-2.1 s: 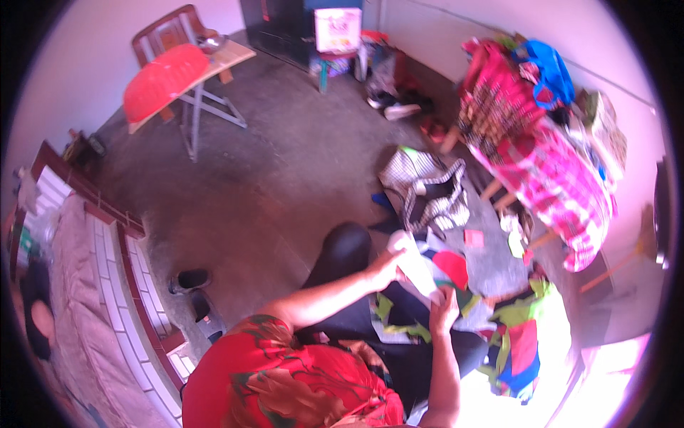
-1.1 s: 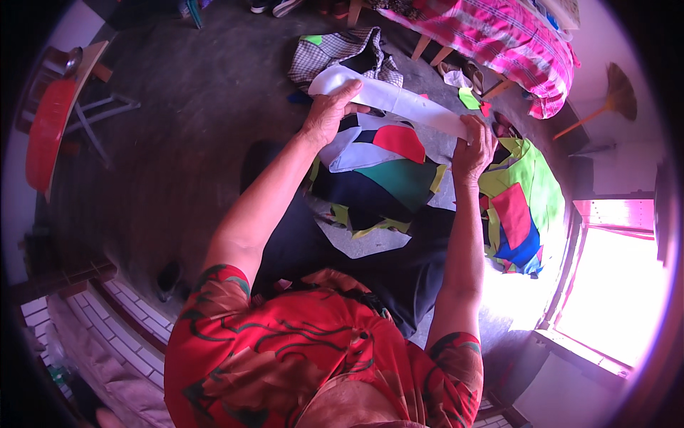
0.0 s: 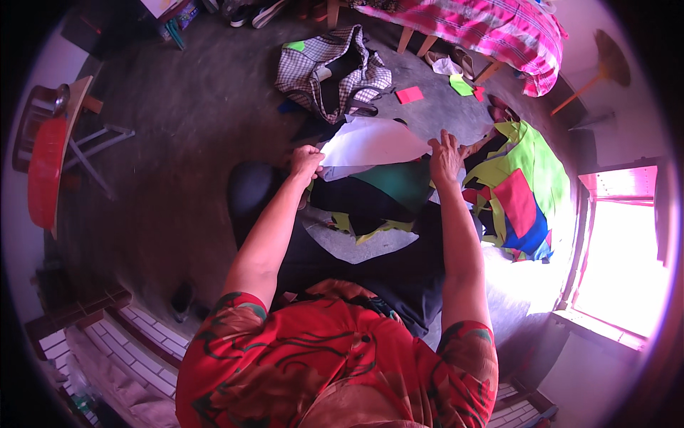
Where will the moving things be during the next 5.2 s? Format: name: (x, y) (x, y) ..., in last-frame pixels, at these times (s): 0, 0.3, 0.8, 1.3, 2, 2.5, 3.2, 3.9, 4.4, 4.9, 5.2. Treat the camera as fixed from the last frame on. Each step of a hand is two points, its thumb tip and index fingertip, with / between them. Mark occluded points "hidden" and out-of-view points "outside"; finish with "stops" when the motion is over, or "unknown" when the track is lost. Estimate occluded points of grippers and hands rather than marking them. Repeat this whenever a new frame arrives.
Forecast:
red fabric piece: (516, 201) (516, 201) (516, 201) (516, 201) (516, 201) (516, 201) (516, 201) (523, 201) (404, 190) (363, 216) (352, 203)
left hand: (324, 153)/(320, 153) (322, 159)/(314, 152) (344, 178)/(348, 161) (346, 182)/(346, 165) (338, 185)/(338, 179) (336, 189)/(338, 184) (336, 190)/(338, 184) (338, 188)/(339, 180) (354, 193)/(354, 173) (363, 209)/(361, 201) (345, 191)/(350, 181)
right hand: (435, 150)/(433, 143) (440, 158)/(438, 142) (436, 205)/(442, 193) (484, 199)/(520, 184) (497, 189)/(510, 177) (500, 186)/(513, 181) (505, 192)/(514, 185) (517, 190)/(519, 187) (421, 176)/(419, 172) (373, 201)/(368, 198) (370, 208)/(371, 197)

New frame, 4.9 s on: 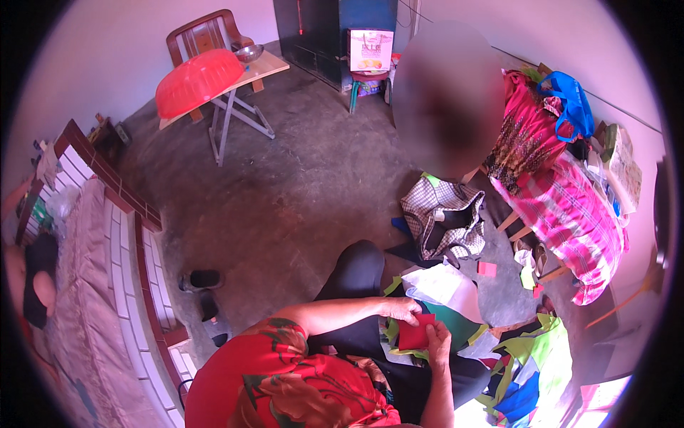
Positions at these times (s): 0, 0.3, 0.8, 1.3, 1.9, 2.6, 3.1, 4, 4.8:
red fabric piece: (416, 332) (413, 318) (415, 309) (423, 297) stops
left hand: (417, 327)/(417, 322) (413, 308)/(419, 303) (418, 306)/(421, 302) (412, 292)/(414, 289) (414, 295)/(411, 295) (410, 295)/(409, 281) (411, 296)/(411, 278) (409, 323)/(423, 304) (408, 328)/(426, 309)
right hand: (427, 326)/(425, 323) (419, 331)/(424, 324) (407, 343)/(407, 344) (408, 343)/(412, 338) stops

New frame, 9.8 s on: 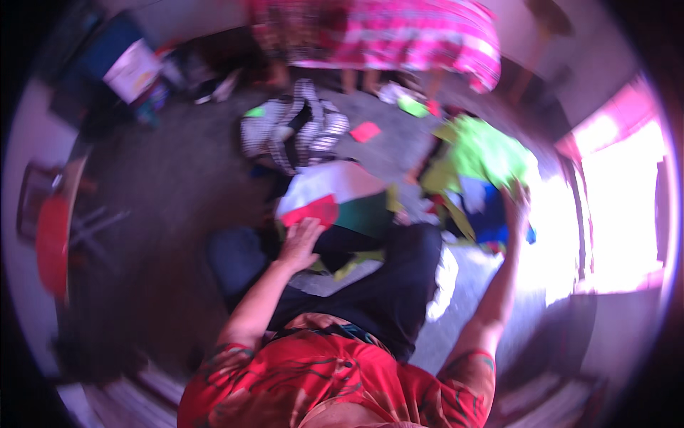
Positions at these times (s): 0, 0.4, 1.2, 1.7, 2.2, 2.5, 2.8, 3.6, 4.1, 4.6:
lime green fabric piece: hidden hidden hidden (537, 185) (356, 235) (321, 268) (334, 245) (331, 246) (332, 242) (316, 247)
lime green fabric piece: hidden hidden hidden (542, 182) (371, 221) (341, 254) (355, 230) (356, 231) (365, 221) (415, 204)
left hand: (317, 254)/(323, 225) (321, 257)/(326, 225) (321, 255)/(326, 224) (323, 253)/(328, 223) (332, 243)/(330, 216) (330, 239)/(340, 231) (317, 223)/(340, 227) (326, 231)/(332, 225) (324, 228)/(329, 220) (316, 232)/(321, 223)
right hand: (504, 193)/(517, 182) (511, 193)/(515, 180) (524, 185)/(525, 182) (541, 189)/(546, 185) (393, 213)/(391, 212) (346, 243)/(344, 240) (371, 214)/(370, 213) (366, 218)/(365, 215) (384, 211)/(383, 205) (429, 207)/(436, 197)

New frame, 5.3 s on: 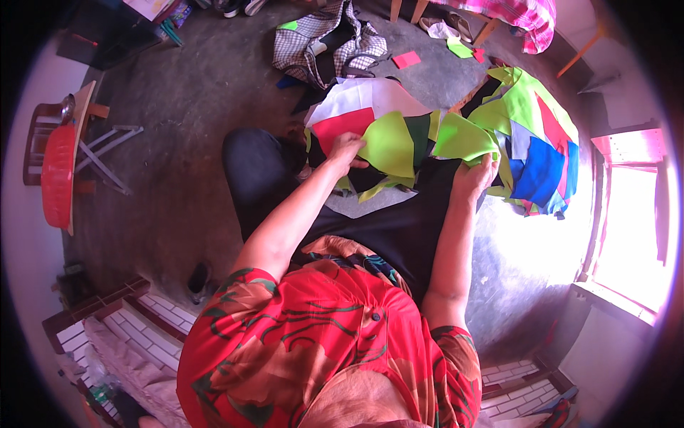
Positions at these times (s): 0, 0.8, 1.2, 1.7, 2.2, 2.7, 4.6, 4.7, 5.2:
lime green fabric piece: (463, 139) (427, 147) (420, 143) (406, 154) (401, 166) (399, 165) (398, 141) stops
left hand: (367, 138)/(367, 138) (348, 158)/(352, 158) (349, 159)/(350, 157) (365, 153)/(357, 137) (392, 179)/(389, 156) (376, 160)/(381, 150) (390, 148)/(397, 127) (389, 150)/(396, 129) (395, 160)/(400, 134)
right hand: (491, 146)/(491, 139) (446, 138)/(446, 131) (438, 135)/(440, 133) (421, 144)/(421, 141) (401, 163)/(403, 157) (417, 149)/(420, 148) (468, 248)/(467, 246) (452, 255)/(451, 253) (445, 226)/(448, 220)

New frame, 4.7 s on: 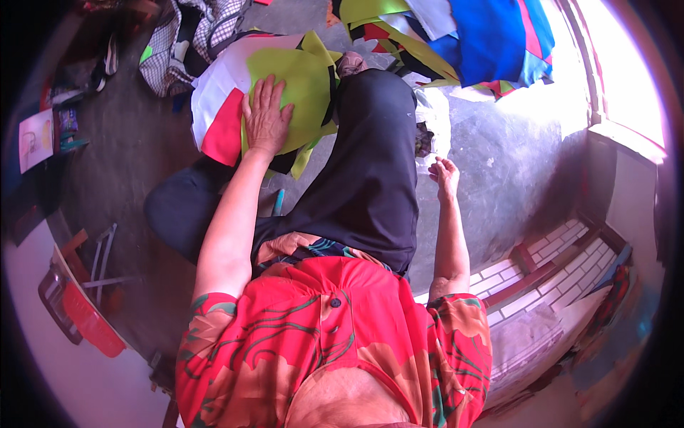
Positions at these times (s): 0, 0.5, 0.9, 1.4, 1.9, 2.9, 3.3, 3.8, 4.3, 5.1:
left hand: (290, 107)/(281, 83) (306, 110)/(291, 83) (310, 111)/(294, 85) (304, 115)/(292, 89) (305, 116)/(292, 89) (303, 118)/(290, 91) (302, 121)/(289, 92) unknown
right hand: (437, 160)/(435, 157) (413, 134)/(412, 124) (410, 124)/(413, 115) (410, 125)/(415, 115) (416, 127)/(423, 117) (422, 140)/(431, 134) (420, 136)/(429, 135) (421, 137)/(428, 142) (423, 135)/(429, 138) (410, 150)/(410, 145)

